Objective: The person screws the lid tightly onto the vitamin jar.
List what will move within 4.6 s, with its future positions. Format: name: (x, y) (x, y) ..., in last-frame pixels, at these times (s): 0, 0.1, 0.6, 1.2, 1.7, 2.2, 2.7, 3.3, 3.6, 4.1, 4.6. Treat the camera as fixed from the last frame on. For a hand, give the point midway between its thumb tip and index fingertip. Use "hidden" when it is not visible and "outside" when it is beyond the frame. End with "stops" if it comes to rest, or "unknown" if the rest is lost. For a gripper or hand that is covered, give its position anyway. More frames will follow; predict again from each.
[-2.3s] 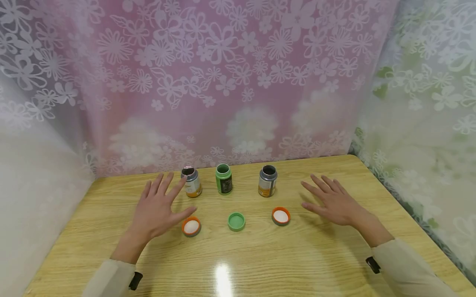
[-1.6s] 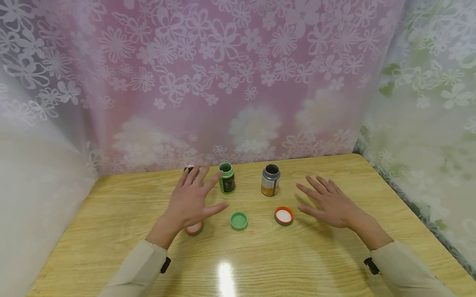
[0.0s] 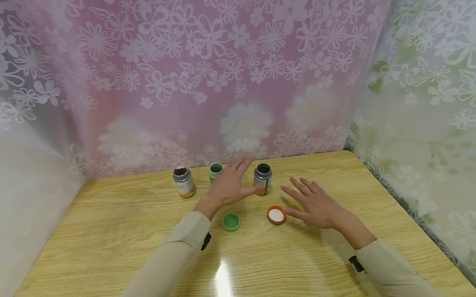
gray lid with orange inner rim: (276, 215) (276, 215) (276, 215) (276, 215) (276, 215) (276, 215) (276, 215) (276, 217) (276, 217) (279, 210) (277, 188)
left hand: (262, 172) (262, 171) (266, 176) (270, 175) (270, 177) stops

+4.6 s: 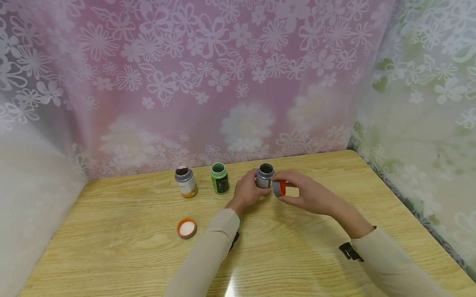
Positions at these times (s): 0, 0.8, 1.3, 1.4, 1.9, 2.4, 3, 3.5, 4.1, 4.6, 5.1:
gray lid with orange inner rim: (280, 188) (273, 164) (270, 162) (269, 162) (266, 164) stops
right hand: (281, 190) (275, 165) (272, 164) (272, 164) (271, 169) (272, 171) (270, 172) (267, 168) stops

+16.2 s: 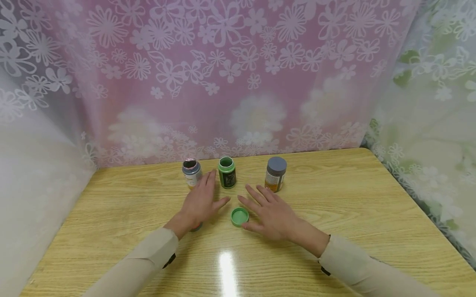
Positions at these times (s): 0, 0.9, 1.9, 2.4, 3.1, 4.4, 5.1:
green jar lid: (239, 216) (239, 216) (239, 216) (238, 217) (238, 216) (240, 201) (237, 177)
left hand: (227, 183) (234, 170) stops

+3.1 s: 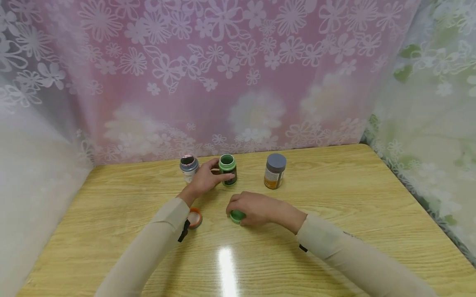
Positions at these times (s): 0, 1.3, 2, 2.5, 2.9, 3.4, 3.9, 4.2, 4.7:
green jar lid: (237, 214) (239, 199) (237, 174) (234, 154) (231, 151) (229, 152) (226, 152) (226, 154) (226, 157)
right hand: (239, 219) (238, 203) (237, 177) (233, 154) (231, 151) (232, 151) (231, 153) (230, 156) (231, 161)

